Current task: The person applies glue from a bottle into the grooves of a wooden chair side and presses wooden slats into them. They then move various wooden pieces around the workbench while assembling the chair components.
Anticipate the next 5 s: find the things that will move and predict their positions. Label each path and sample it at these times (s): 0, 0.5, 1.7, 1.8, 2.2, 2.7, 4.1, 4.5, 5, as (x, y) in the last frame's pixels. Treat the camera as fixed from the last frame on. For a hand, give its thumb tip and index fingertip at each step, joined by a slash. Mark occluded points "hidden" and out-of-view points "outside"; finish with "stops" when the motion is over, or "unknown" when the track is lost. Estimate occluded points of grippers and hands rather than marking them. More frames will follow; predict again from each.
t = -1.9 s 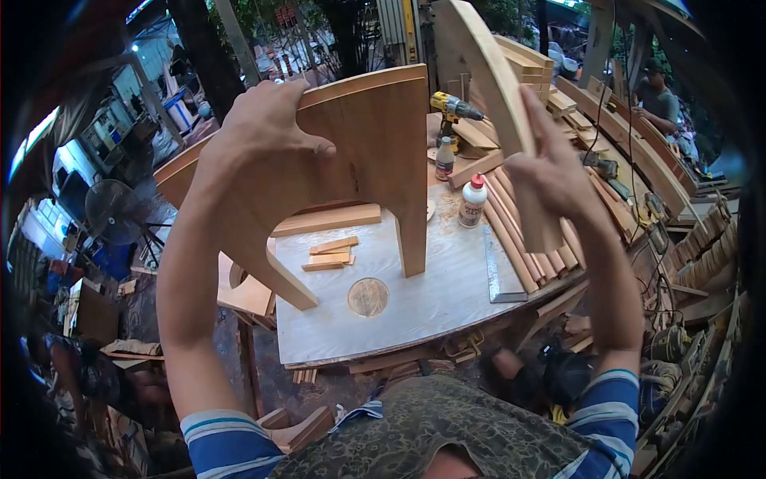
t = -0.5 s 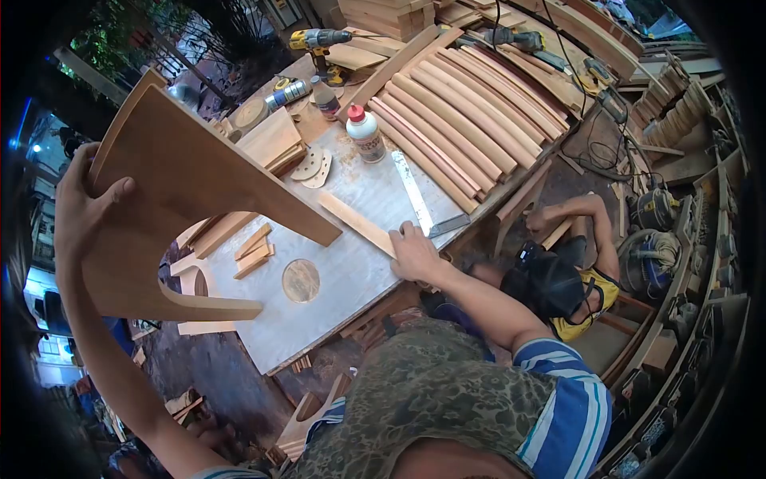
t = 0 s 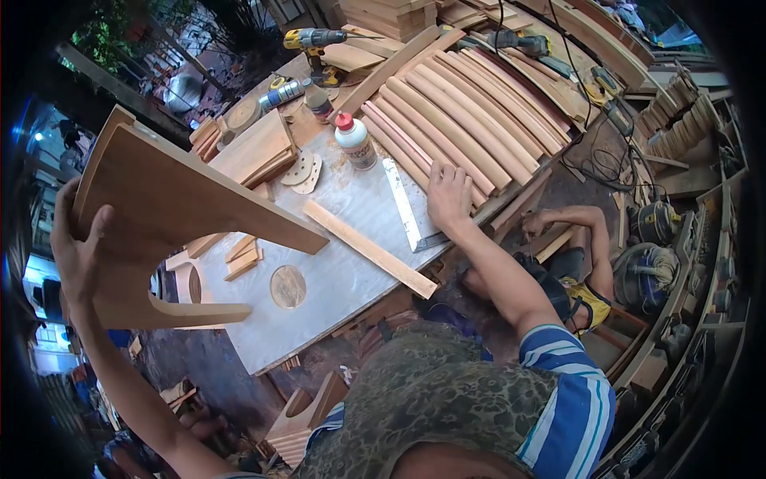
arched wooden chair panel: (165, 210) (167, 218) (104, 339) (121, 325) (140, 244) (126, 220) (99, 318) (121, 283) (135, 272)
rounded grooved wooden slat: (413, 144) (419, 145) (186, 181) (140, 224) (126, 244) (121, 232) (97, 245) (123, 222) (111, 191)
white glue bottle with red cap: (354, 141) (354, 141) (354, 141) (354, 141) (354, 141) (352, 135) (239, 251) (32, 272) hidden
left hand: (105, 206)/(85, 178) (89, 198)/(71, 170) (99, 361)/(74, 233) (99, 346)/(80, 234) (89, 283)/(82, 217) (82, 273)/(74, 212) unknown
right hand: (434, 183)/(438, 167) (434, 174)/(437, 167) (238, 266)/(222, 229) (195, 287)/(182, 255) (275, 229)/(274, 205) (375, 140)/(355, 133) (265, 266)/(257, 132) unknown

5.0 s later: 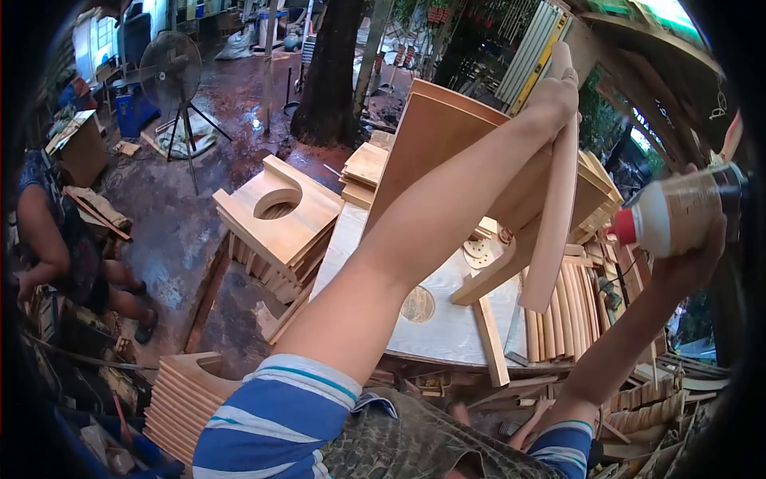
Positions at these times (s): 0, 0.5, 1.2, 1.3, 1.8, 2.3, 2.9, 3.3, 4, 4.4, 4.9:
arched wooden chair panel: (485, 192) (496, 186) (499, 178) (496, 178) (493, 173) (496, 174) (493, 166) (492, 164) stops
rounded grooved wooden slat: (560, 174) (536, 185) (531, 168) (530, 169) (526, 166) (529, 165) (525, 163) (523, 155) (521, 147) (518, 147) (513, 143)
white glue bottle with red cap: (682, 213) (674, 214) (588, 48) (587, 48) (595, 48) (594, 52) (588, 70) (591, 93) (624, 167) (643, 224) (661, 263)
left hand: (565, 67)/(568, 100) (561, 59)/(564, 95) (559, 67)/(569, 98) (557, 66)/(568, 97) (554, 63)/(565, 95) (556, 64)/(568, 94) (552, 63)/(558, 88) (550, 56)/(559, 83) (529, 43)/(543, 68) (523, 42)/(537, 67) (524, 46)/(528, 73)
right hand: (721, 219)/(700, 172) (732, 213)/(719, 160) (644, 15)/(647, 29) (640, 15)/(642, 30) (638, 19)/(639, 32) (638, 21)/(641, 30) (632, 32)/(634, 35) (632, 47)/(628, 44) (680, 132)/(664, 118) (709, 203)/(700, 173) (684, 263)/(676, 233)

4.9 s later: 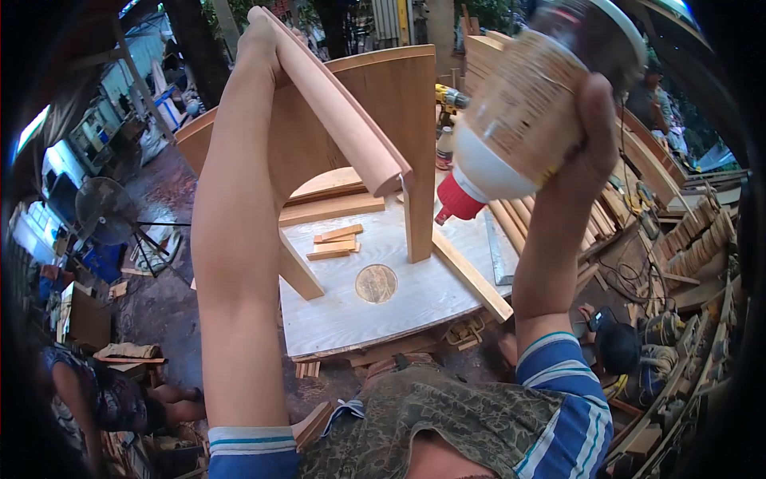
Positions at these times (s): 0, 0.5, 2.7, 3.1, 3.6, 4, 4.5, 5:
arched wooden chair panel: (314, 132) (335, 137) hidden hidden hidden hidden (335, 139) (342, 139)
rounded grooved wooden slat: (326, 96) (277, 120) hidden hidden hidden hidden (374, 31) (378, 41)
white glue bottle with red cap: (539, 108) (474, 202) stops
right hand: (597, 78)/(557, 43) (483, 202)/(473, 192) unknown

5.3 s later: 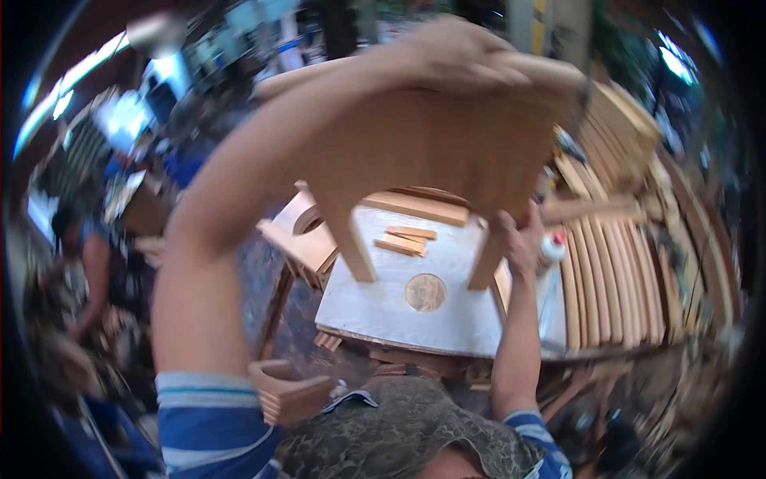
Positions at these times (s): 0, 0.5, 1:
rounded grooved wooden slat: (419, 62) (381, 67) hidden
left hand: (520, 90)/(503, 64) (447, 117)/(427, 65) (465, 116)/(466, 81)
right hand: (497, 213)/(514, 194) (509, 213)/(519, 193) (573, 234)/(576, 230)

